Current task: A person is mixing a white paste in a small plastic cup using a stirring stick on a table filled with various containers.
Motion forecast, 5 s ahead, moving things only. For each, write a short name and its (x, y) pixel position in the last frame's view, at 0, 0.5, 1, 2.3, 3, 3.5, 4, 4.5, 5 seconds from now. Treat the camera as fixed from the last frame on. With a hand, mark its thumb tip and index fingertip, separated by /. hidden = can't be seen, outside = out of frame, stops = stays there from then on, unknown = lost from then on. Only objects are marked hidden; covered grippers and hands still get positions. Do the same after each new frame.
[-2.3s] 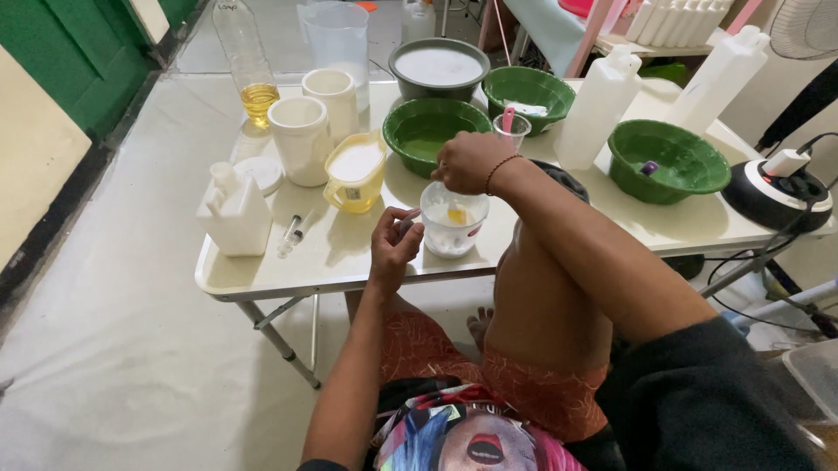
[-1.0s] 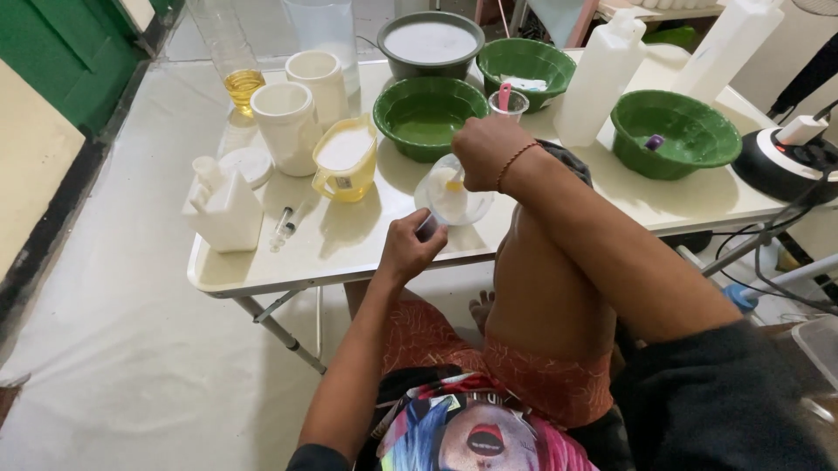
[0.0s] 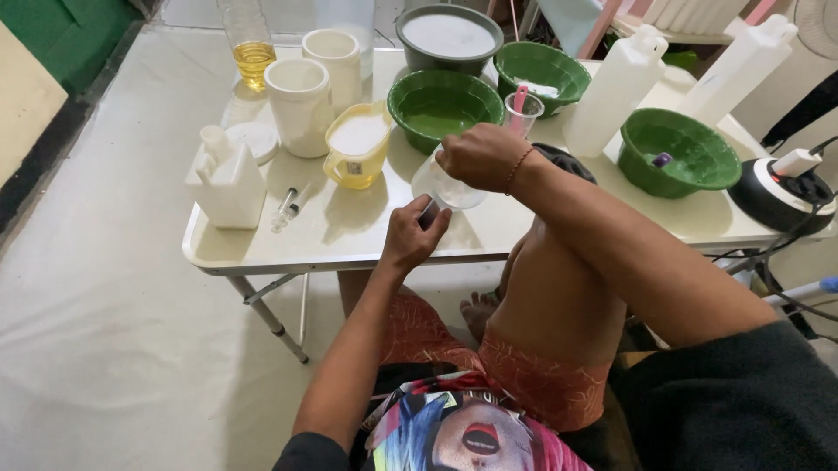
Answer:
yellow-tipped stirring spatula: (454, 164) (448, 159) hidden (465, 181) (466, 193) (459, 191) stops
right hand: (459, 156)/(460, 161) (472, 168)/(479, 170) (473, 165)/(460, 160) (484, 188)/(485, 185) (470, 186)/(468, 190) (465, 183)/(474, 184) (454, 182)/(471, 181) stops

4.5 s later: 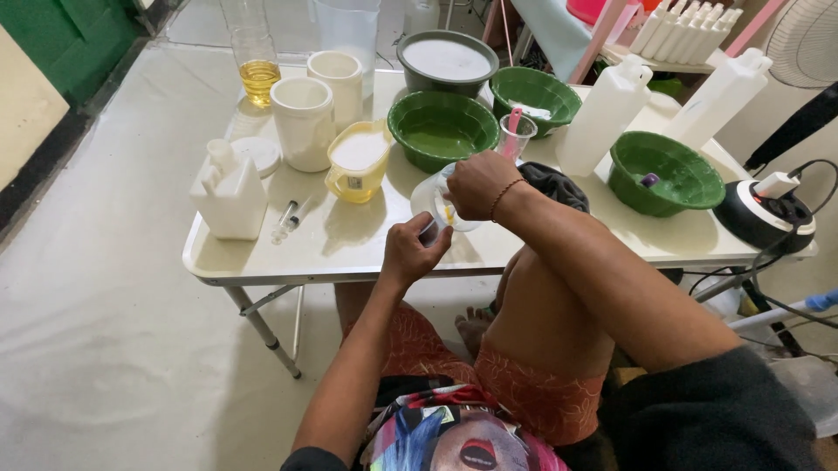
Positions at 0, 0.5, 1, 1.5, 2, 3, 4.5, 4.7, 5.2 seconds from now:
yellow-tipped stirring spatula: (452, 207) (451, 206) (452, 206) (452, 207) (455, 207) (452, 194) (433, 190) (431, 187) (440, 171)
right hand: (452, 197)/(468, 197) (453, 197)/(468, 195) (456, 195)/(473, 196) (459, 193)/(473, 195) (462, 192)/(476, 204) (461, 186)/(473, 199) (446, 191)/(460, 206) (446, 185)/(461, 202) (452, 166)/(461, 186)

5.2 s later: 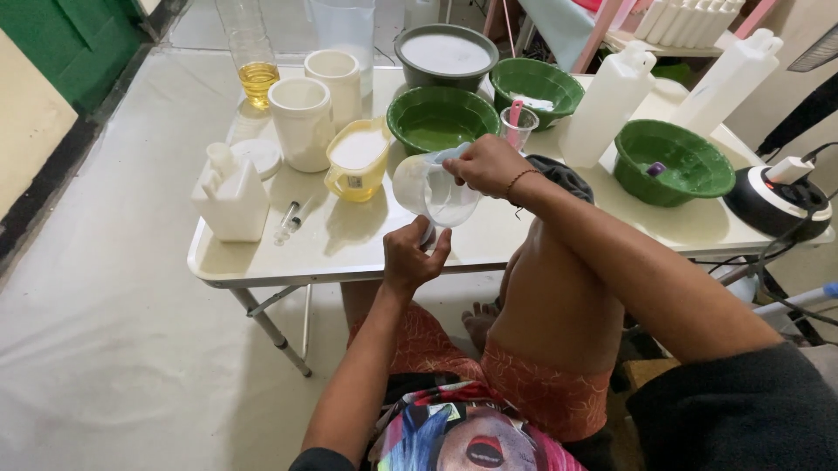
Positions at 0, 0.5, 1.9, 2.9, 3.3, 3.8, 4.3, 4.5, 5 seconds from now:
clear plastic measuring cup: (433, 186) (435, 185) (423, 174) (422, 181) (418, 180) (417, 181) (425, 192) (426, 190) (435, 186)
yellow-tipped stirring spatula: (439, 167) (447, 164) (425, 166) (418, 164) (414, 173) (412, 168) (425, 174) (430, 176) (439, 178)
left hand: (449, 230)/(430, 245) (448, 228)/(430, 242) (433, 215)/(423, 229) (432, 215)/(423, 230) (433, 215)/(423, 231) (432, 218)/(420, 238) (442, 223)/(427, 242) (443, 223)/(427, 242) (437, 218)/(426, 237)
right hand: (450, 163)/(460, 183) (455, 153)/(461, 176) (451, 169)/(445, 163) (440, 164)/(438, 167) (435, 172)/(437, 177) (429, 176)/(431, 176) (442, 178)/(447, 176) (444, 185)/(453, 185) (455, 178)/(461, 181)

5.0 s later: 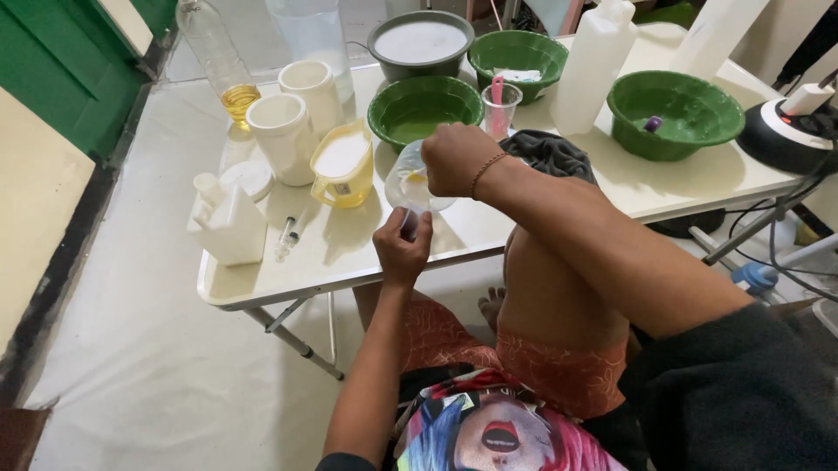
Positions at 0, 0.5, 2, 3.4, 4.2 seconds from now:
clear plastic measuring cup: (419, 181) (431, 176) (441, 192) (445, 210) (446, 211)
yellow-tipped stirring spatula: (422, 171) (437, 166) (429, 168) (438, 202) (428, 194)
left hand: (426, 213)/(418, 233) (419, 212)/(417, 225) (431, 218)/(418, 235) (406, 208)/(415, 243) (408, 209)/(416, 244)
right hand: (438, 169)/(445, 171) (439, 158)/(445, 149) (419, 164)/(422, 165) (432, 188)/(442, 192) (424, 180)/(431, 186)

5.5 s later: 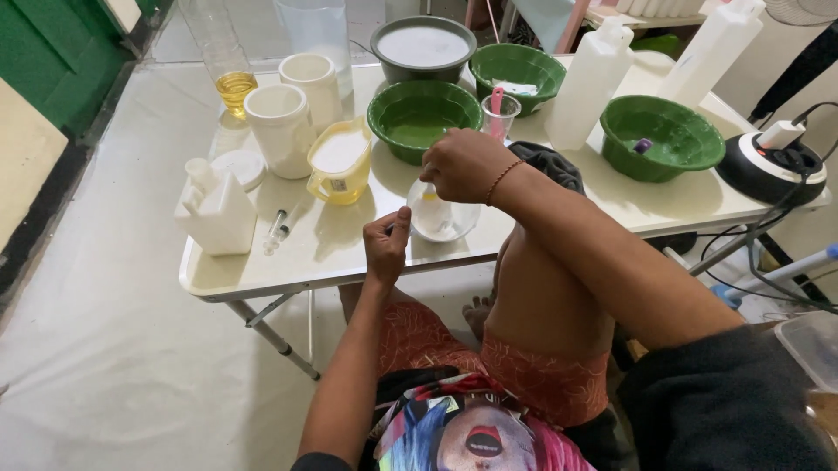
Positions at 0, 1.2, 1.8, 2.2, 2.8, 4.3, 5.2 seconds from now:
yellow-tipped stirring spatula: (431, 187) (433, 192) (432, 194) (432, 210) (437, 211) (430, 207) (424, 202)
right hand: (429, 173)/(441, 186) (438, 180)/(447, 187) (432, 181)/(450, 190) (426, 190)/(444, 202) (425, 192)/(439, 198) (417, 185)/(434, 195) (420, 182)/(429, 194)

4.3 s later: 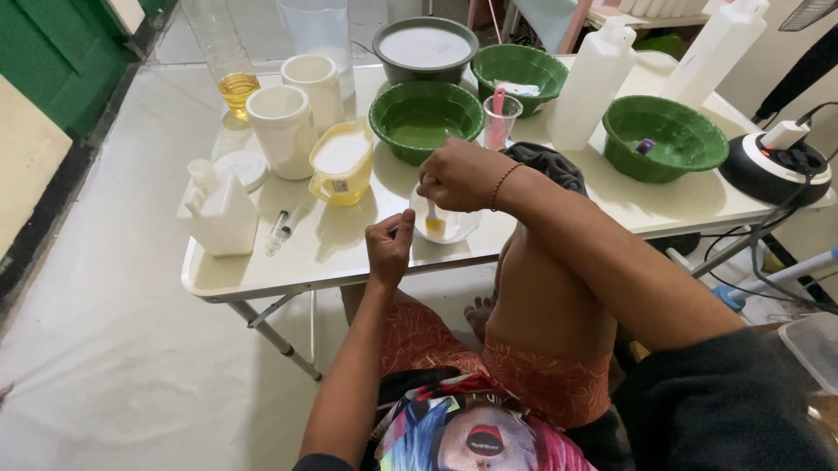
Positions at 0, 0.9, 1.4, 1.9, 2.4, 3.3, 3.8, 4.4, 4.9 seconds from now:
yellow-tipped stirring spatula: (432, 208) (425, 203) (437, 214) (429, 186) (433, 201) (434, 201) (434, 200) (434, 200) (423, 201)
right hand: (419, 186)/(435, 196) (421, 183)/(431, 195) (430, 192)/(434, 201) (432, 174)/(442, 185) (425, 187)/(443, 194) (428, 186)/(448, 195) (428, 185)/(448, 195) (430, 183)/(444, 196) (414, 184)/(426, 193)

